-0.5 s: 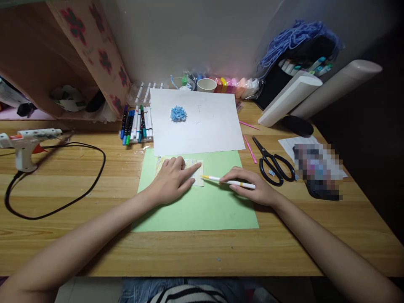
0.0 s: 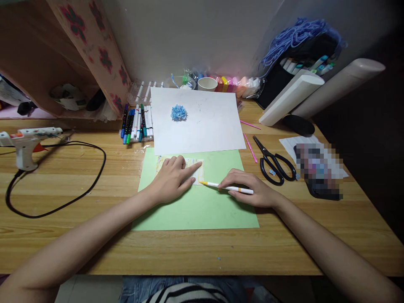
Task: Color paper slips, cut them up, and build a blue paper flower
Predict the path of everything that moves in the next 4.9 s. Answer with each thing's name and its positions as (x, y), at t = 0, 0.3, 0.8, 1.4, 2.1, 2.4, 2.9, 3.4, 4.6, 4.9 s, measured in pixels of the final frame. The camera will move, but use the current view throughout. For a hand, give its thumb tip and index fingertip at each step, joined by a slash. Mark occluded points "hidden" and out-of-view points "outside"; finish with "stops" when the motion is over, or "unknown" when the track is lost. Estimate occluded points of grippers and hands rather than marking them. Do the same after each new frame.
white marker with yellow tip: (227, 187) (228, 178) (230, 189) (229, 185) (222, 184) (225, 183) (225, 187) (221, 193) (219, 189) (217, 183)
right hand: (230, 192)/(219, 190) (231, 183)/(221, 178) (232, 193)/(223, 192) (230, 189)/(221, 187) (225, 189)/(214, 186) (228, 186)/(218, 185) (229, 190)/(219, 190) (225, 197)/(215, 198) (222, 192)/(212, 192) (221, 188)/(210, 185)

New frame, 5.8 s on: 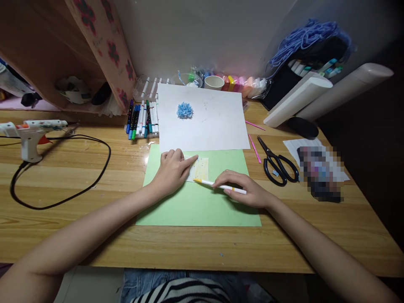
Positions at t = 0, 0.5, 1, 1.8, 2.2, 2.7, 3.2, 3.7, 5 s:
white marker with yellow tip: (220, 186) (221, 188) (216, 174) (216, 180) (215, 186) (215, 182) (213, 180) (209, 179) (210, 176)
right hand: (224, 190)/(214, 189) (224, 190)/(215, 190) (217, 176)/(210, 174) (219, 183)/(210, 181) (218, 189)/(210, 190) (218, 184)/(209, 183) (216, 184)/(206, 181) (214, 184)/(203, 180) (213, 181)/(202, 177)

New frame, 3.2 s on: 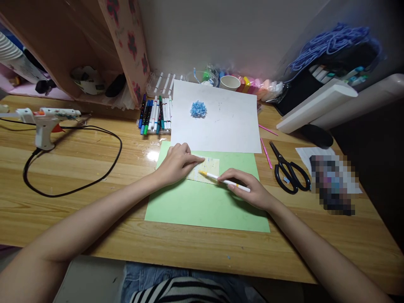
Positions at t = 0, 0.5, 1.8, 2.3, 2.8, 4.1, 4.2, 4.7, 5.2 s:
white marker with yellow tip: (225, 181) (220, 180) (221, 177) (223, 179) (221, 166) (215, 179) (216, 175) (218, 179) (213, 175)
left hand: (199, 162)/(204, 160) (199, 162)/(204, 161) (199, 162)/(205, 161) (195, 158)/(203, 157) (192, 159)/(190, 152) (190, 160)/(191, 159) (190, 160)/(191, 159) (190, 159)/(190, 159) (189, 157)/(189, 158)
right hand: (228, 185)/(217, 182) (225, 185)/(214, 180) (224, 182)/(213, 178) (226, 184)/(216, 180) (223, 168)/(217, 166) (220, 182)/(210, 179) (221, 180)/(211, 176) (223, 183)/(214, 181) (219, 178)/(210, 175)

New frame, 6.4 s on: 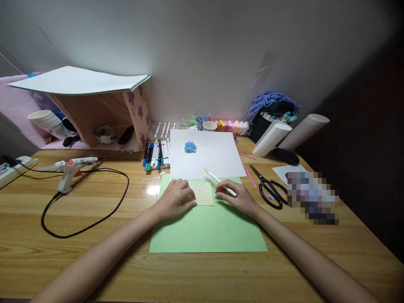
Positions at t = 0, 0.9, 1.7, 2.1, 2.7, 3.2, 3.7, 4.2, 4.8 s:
white marker with yellow tip: (220, 182) (219, 190) (219, 191) (218, 190) (218, 190) (231, 186) stops
left hand: (196, 203)/(194, 200) (213, 203)/(210, 202) (212, 202)/(210, 202) (210, 203)/(210, 202) (212, 206)/(211, 202) (209, 202)/(209, 204) (215, 198)/(213, 201) (217, 202)/(213, 200) (213, 199)/(211, 201)
right hand: (218, 194)/(217, 190) (218, 202)/(216, 201) (220, 203)/(217, 202) (220, 204)/(217, 202) (220, 203)/(218, 201) (231, 201)/(231, 197) (215, 199)/(216, 202) (216, 199)/(217, 201) (231, 191)/(232, 191)

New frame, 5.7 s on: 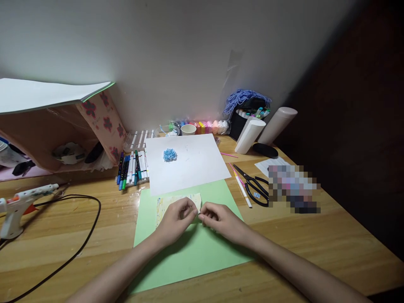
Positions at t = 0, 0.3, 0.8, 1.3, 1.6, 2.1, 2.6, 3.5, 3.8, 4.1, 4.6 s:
yellow-colored paper slip: (179, 206) (180, 206) (180, 206) (186, 203) (188, 201) (184, 204) (188, 204) (209, 212) (211, 214) (216, 218) (215, 216)
left hand: (198, 210)/(196, 215) (198, 209)/(196, 214) (200, 209)/(198, 215) (194, 201)/(193, 205) (190, 193)/(187, 200) (199, 207)/(197, 212) (201, 209)/(198, 214) (208, 198)/(200, 210) (210, 199)/(203, 213) stops
right hand: (199, 215)/(201, 221) (198, 214)/(202, 220) (200, 212)/(202, 218) (202, 211)/(205, 216) (205, 207)/(208, 213) (204, 208)/(206, 211) (203, 200)/(207, 203) (214, 202)/(216, 208) (216, 200)/(217, 206) (218, 196)/(219, 206) (215, 202)/(217, 208)

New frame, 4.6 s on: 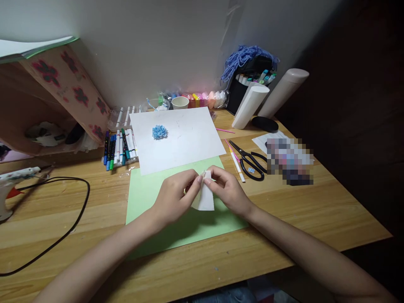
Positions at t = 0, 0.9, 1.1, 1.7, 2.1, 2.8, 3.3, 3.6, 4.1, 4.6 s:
yellow-colored paper slip: (203, 193) (204, 182) (202, 180) (201, 184) (202, 183) (204, 176) (204, 184) (205, 185) (217, 180) (205, 179)
left hand: (201, 178)/(193, 192) (207, 189)/(194, 197) (204, 183)/(197, 196) (206, 179)/(208, 194) (206, 178)/(209, 195) (209, 189)/(208, 194) (207, 184)/(208, 197) (208, 185)/(210, 197) (211, 190)/(215, 191) (200, 171)/(204, 177)
right hand: (203, 179)/(206, 185) (211, 170)/(213, 178) (200, 188)/(201, 185) (206, 183)/(200, 185) (209, 183)/(203, 185) (206, 184)/(203, 191) (209, 185)/(205, 192) (210, 185)/(209, 194) (226, 160)/(226, 172) (205, 191)/(202, 186)

